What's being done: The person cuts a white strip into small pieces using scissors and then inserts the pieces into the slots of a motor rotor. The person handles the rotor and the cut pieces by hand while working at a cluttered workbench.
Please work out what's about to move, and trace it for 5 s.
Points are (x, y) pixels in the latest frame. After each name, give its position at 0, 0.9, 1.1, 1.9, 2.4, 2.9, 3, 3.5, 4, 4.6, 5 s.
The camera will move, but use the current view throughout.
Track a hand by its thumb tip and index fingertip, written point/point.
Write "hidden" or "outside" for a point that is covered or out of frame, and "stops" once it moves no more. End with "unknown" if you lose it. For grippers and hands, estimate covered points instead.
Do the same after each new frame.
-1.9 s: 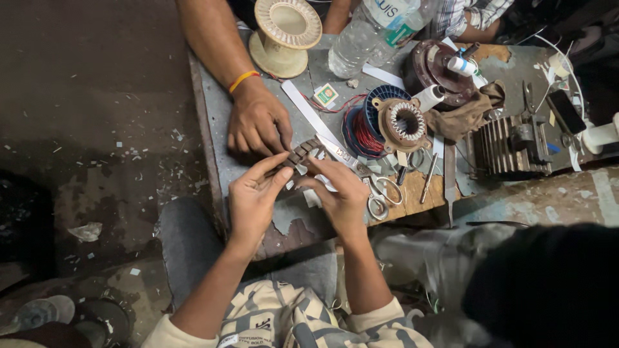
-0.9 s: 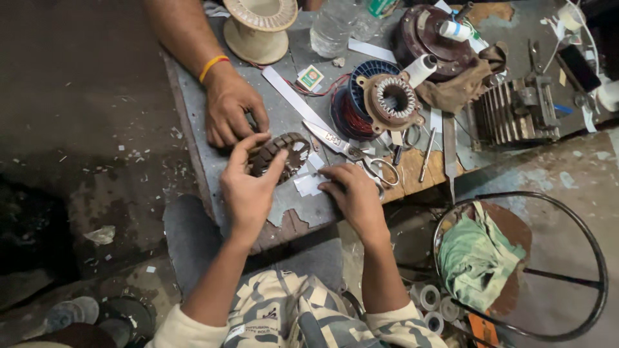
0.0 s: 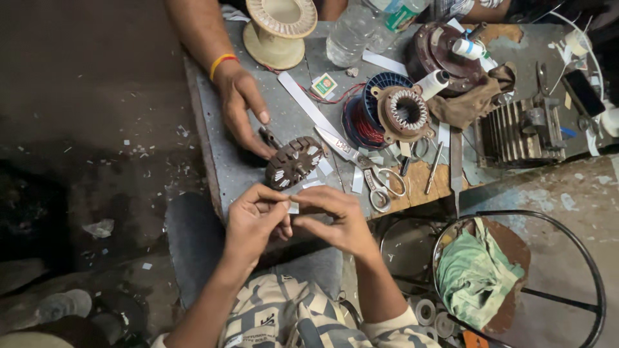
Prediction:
dark slotted motor rotor: (293, 163) (291, 162) (291, 163) (309, 168) stops
large steel scissors: (362, 161) (362, 161) (362, 161) (362, 161) (362, 161) (362, 161) (362, 161) (376, 165) (351, 255) (353, 241) (394, 196)
small white insulation piece: (293, 207) (296, 162) (291, 163) hidden hidden hidden hidden hidden hidden hidden hidden
small white insulation piece: hidden hidden hidden hidden (335, 205) (350, 221) (342, 222) (346, 206) (346, 201) (353, 200) (353, 202)
left hand: (287, 202)/(287, 198) (278, 163)/(275, 145) (278, 164)/(276, 146) (292, 192)/(281, 179) outside (343, 223)/(345, 206) (337, 221)/(335, 204) (341, 209)/(340, 198) (349, 204)/(343, 181) (358, 202)/(355, 177) (351, 208)/(352, 195)
right hand: (302, 219)/(298, 201) (297, 169)/(305, 156) (296, 169)/(300, 159) (320, 207)/(327, 190) (342, 212)/(349, 203) (359, 225)/(362, 216) (368, 222)/(367, 205) (392, 207)/(395, 165) (359, 261)/(329, 281) (338, 277)/(350, 234) (375, 221)/(392, 183)

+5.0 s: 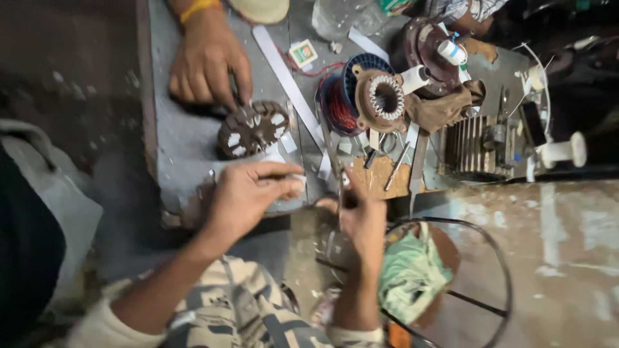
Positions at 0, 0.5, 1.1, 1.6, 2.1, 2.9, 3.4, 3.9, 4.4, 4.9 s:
dark slotted motor rotor: (253, 130) (253, 130) (253, 130) (251, 129) (250, 137) (261, 142) (256, 128) (252, 120) stops
large steel scissors: (340, 182) (325, 151) (325, 151) (325, 151) (325, 151) (325, 151) (325, 151) (326, 145) (312, 200) (277, 218)
small white insulation piece: (298, 180) (285, 213) (255, 195) (256, 127) hidden hidden hidden hidden hidden hidden
small white insulation piece: hidden hidden hidden hidden hidden hidden hidden (251, 169) (268, 155) (278, 162)
left hand: (294, 185)/(298, 172) (287, 231)/(297, 217) (249, 189)/(250, 186) (236, 120)/(234, 100) (239, 145)/(238, 126) (255, 145)/(254, 131) (257, 133)/(249, 106) (247, 167)/(252, 157) (265, 165)/(266, 144) (280, 165)/(282, 134)
right hand: (318, 204)/(342, 168) (291, 210)/(282, 207) (262, 209)/(265, 187) (254, 140)/(264, 131) (252, 148)/(264, 142) (271, 147)/(277, 143) (291, 160)/(291, 143) (329, 194)/(334, 165) (290, 227)/(301, 203) (263, 258)/(273, 220)

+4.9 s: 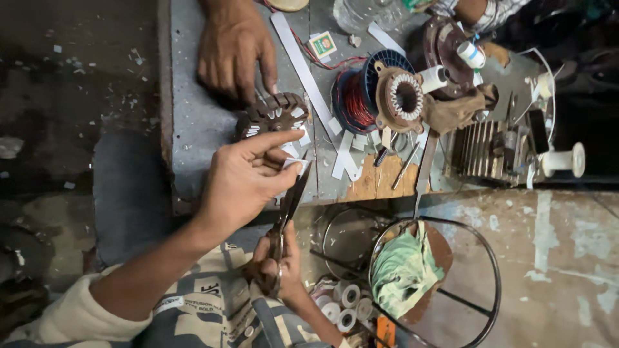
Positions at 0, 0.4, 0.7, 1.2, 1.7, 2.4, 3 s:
large steel scissors: (284, 217) (284, 215) (348, 169) (343, 138) stops
small white insulation piece: (295, 165) (294, 161) (294, 169) (304, 201) (270, 191) (277, 111) hidden
left hand: (297, 169)/(301, 137) (300, 164)/(301, 134) (292, 175)/(296, 164) (298, 219)/(306, 207) (259, 186)/(258, 180) (261, 102)/(265, 89) (263, 132)/(265, 111)
right hand: (268, 257)/(279, 219) (262, 250)/(288, 209) (325, 189)/(352, 153) (302, 203)/(293, 198) (282, 202)/(287, 185) (278, 122)/(287, 113) (278, 139)/(291, 130)

